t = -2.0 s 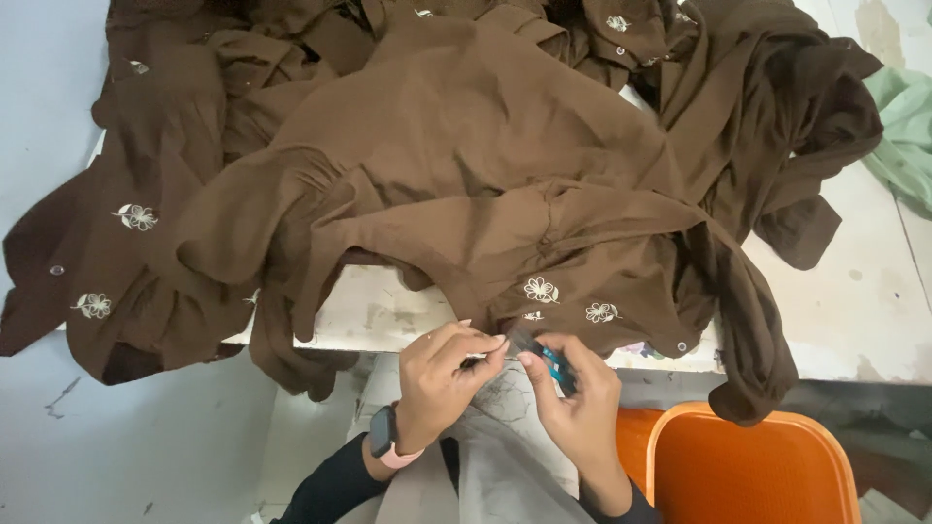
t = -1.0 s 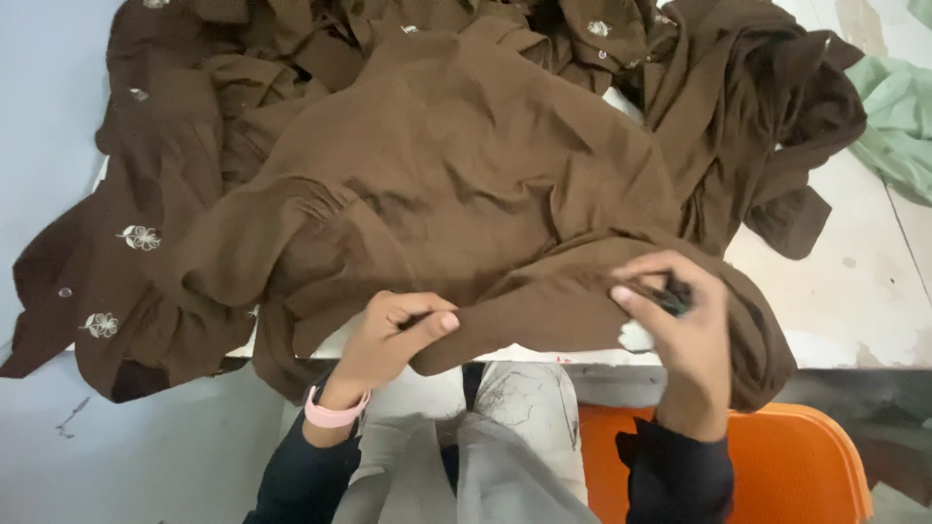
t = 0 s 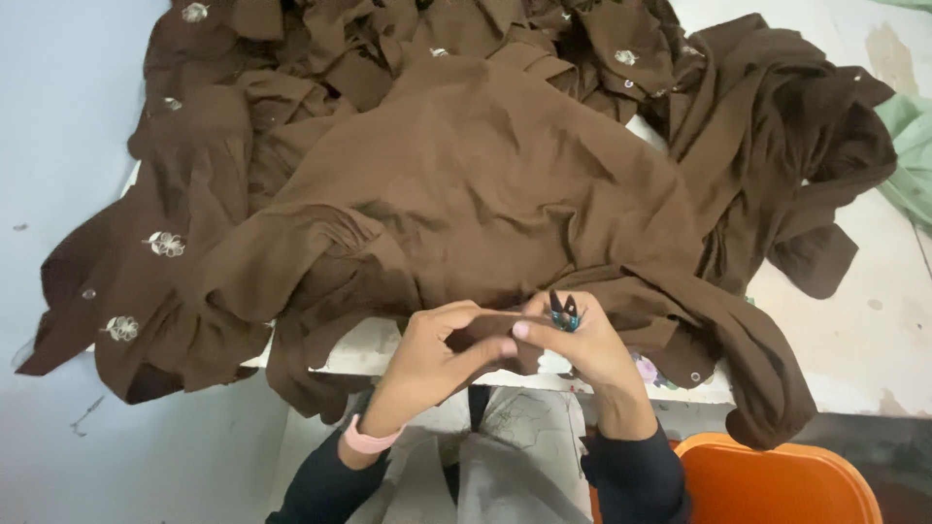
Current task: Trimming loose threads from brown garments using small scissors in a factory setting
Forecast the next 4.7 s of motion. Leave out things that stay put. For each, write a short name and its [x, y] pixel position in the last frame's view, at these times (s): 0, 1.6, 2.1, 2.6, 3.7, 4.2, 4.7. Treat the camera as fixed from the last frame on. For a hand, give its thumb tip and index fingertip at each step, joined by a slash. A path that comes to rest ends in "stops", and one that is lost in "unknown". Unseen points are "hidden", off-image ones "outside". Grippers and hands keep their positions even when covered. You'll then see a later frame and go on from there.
teal-handled thread snips: [564, 313] hidden hidden hidden hidden [814, 389] [493, 358]
brown shirt with embroidered flowers: [488, 218] hidden hidden [563, 197] [507, 119] [483, 224] [435, 236]

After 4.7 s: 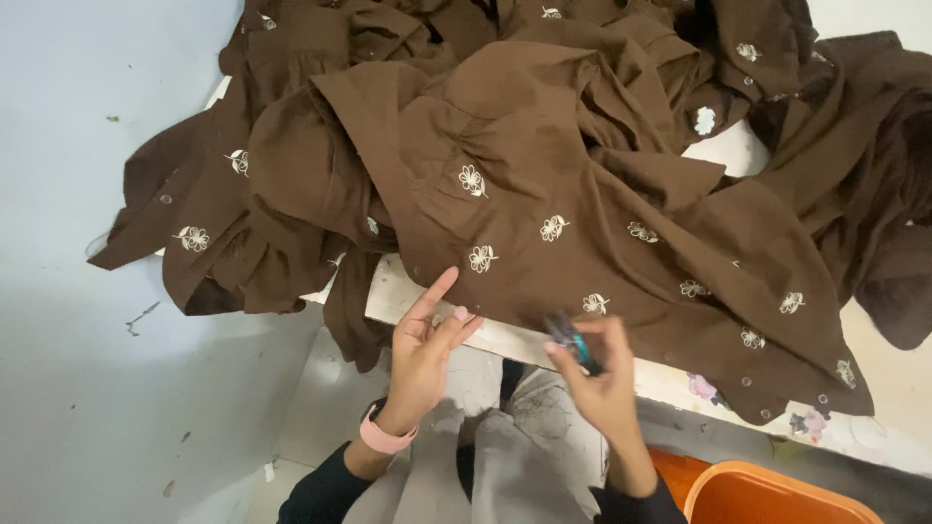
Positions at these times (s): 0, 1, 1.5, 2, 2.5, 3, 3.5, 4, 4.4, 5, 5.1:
teal-handled thread snips: [574, 342] [512, 333] [524, 418] [553, 381] [625, 404] [609, 410] [578, 366] [606, 410] [590, 398] [656, 408] [663, 408]
brown shirt with embroidered flowers: [539, 204] [539, 209] [526, 214] [545, 227] [544, 228] [554, 239] [542, 239] [547, 249] [548, 250] [584, 256] [589, 244]
left hand: [460, 311]/[453, 269] [457, 325]/[453, 285] [433, 339]/[421, 297] [497, 368]/[494, 329] [544, 399]/[543, 357] [485, 353]/[473, 322] [457, 305]/[455, 274] [453, 302]/[455, 275] [453, 302]/[456, 276] [505, 238]/[498, 172] [532, 218]/[520, 141]
right hand: [552, 345]/[575, 332] [496, 335]/[502, 313] [516, 410]/[508, 408] [541, 384]/[552, 372] [601, 396]/[625, 383] [587, 410]/[610, 401] [571, 373]/[585, 361] [621, 419]/[622, 410] [604, 402]/[596, 401] [645, 407]/[665, 404] [651, 409]/[670, 402]

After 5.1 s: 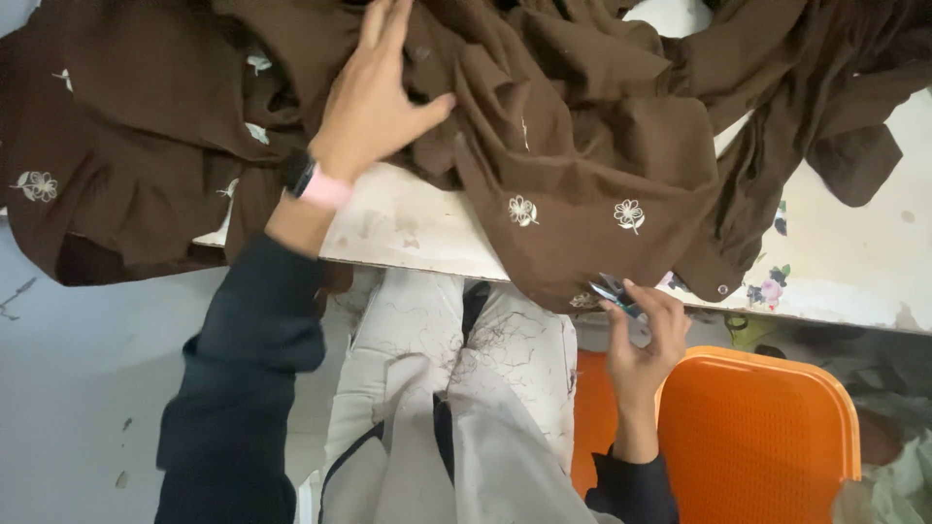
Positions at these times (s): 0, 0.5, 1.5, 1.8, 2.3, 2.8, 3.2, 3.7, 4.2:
teal-handled thread snips: [616, 295] [543, 277] [542, 323] [535, 320] [537, 319] [591, 318] [646, 312] [636, 299] [617, 297]
brown shirt with embroidered flowers: [517, 124] [521, 122] [515, 132] [515, 130] [515, 130] [518, 102] [526, 111] [532, 91] [539, 86]
left hand: [447, 100]/outside [453, 88]/[421, 20] [447, 89]/[420, 14] [447, 88]/[419, 11] [449, 87]/[418, 11] [469, 157]/[486, 132] [554, 305]/[562, 308] [570, 274]/[580, 254] [577, 290]/[589, 269]
right hand: [604, 299]/[623, 287] [555, 280]/[561, 270] [561, 324]/[557, 320] [558, 318]/[550, 316] [541, 320]/[551, 314] [570, 297]/[565, 293] [611, 315]/[646, 284] [634, 306]/[650, 296] [628, 302]/[635, 292]

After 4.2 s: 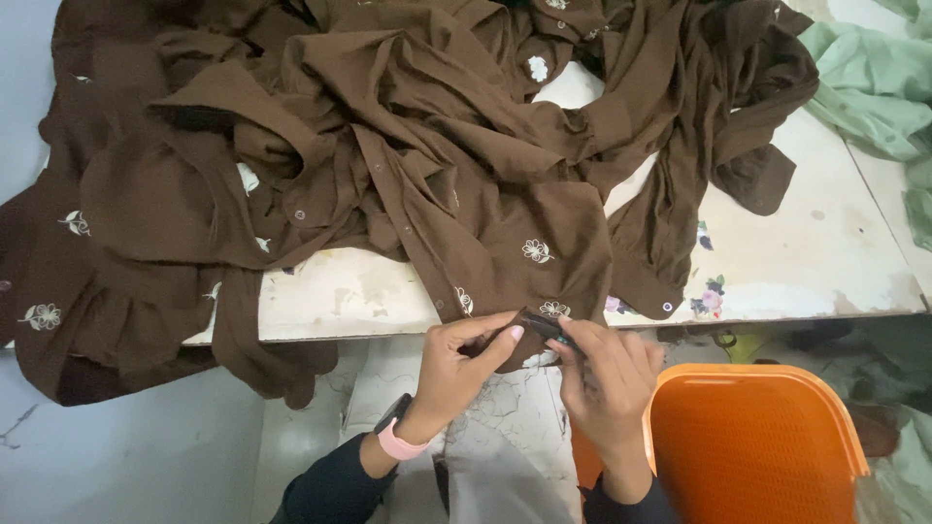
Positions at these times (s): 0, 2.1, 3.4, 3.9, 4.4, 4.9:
teal-handled thread snips: [550, 330] hidden [457, 290] [463, 277] [428, 349] [427, 330]
brown shirt with embroidered flowers: [451, 175] [470, 245] [396, 238] [399, 238] [392, 243] [390, 244]
left hand: [516, 331]/[526, 311] [284, 154]/[277, 147] [313, 366]/[307, 348] [406, 339]/[400, 332] [374, 336]/[385, 342] [363, 344]/[370, 347]
right hand: [561, 334]/[563, 324] [839, 239]/[843, 245] [412, 288]/[418, 291] [419, 278]/[425, 285] [418, 353]/[432, 341] [406, 344]/[417, 318]

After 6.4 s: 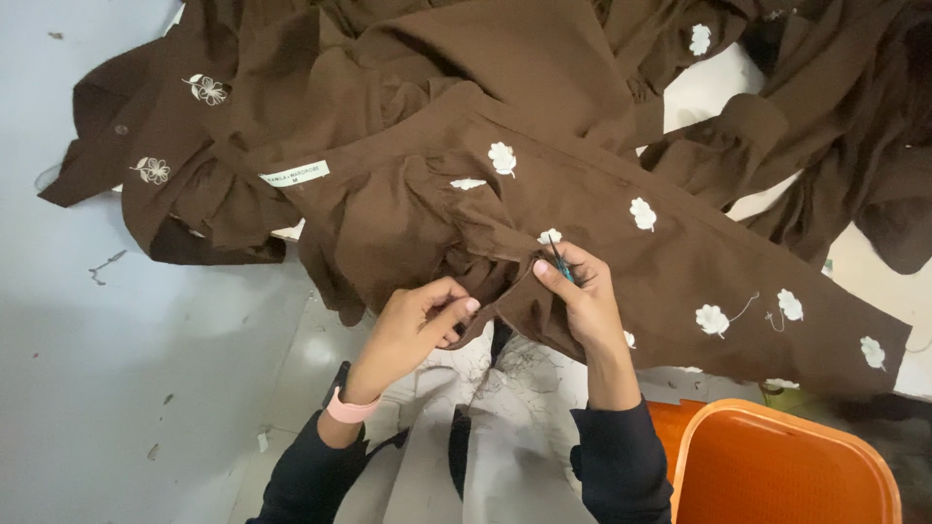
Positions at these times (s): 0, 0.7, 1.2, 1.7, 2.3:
teal-handled thread snips: [562, 265] [589, 242] [589, 250] [590, 265] [559, 344]
left hand: [471, 306]/[469, 314] [495, 311]/[493, 325] [519, 306]/[533, 284] [525, 317]/[521, 310] [501, 307]/[502, 317]
right hand: [530, 263]/[533, 263] [562, 238]/[565, 241] [563, 242]/[568, 243] [562, 261]/[571, 255] [549, 348]/[559, 331]

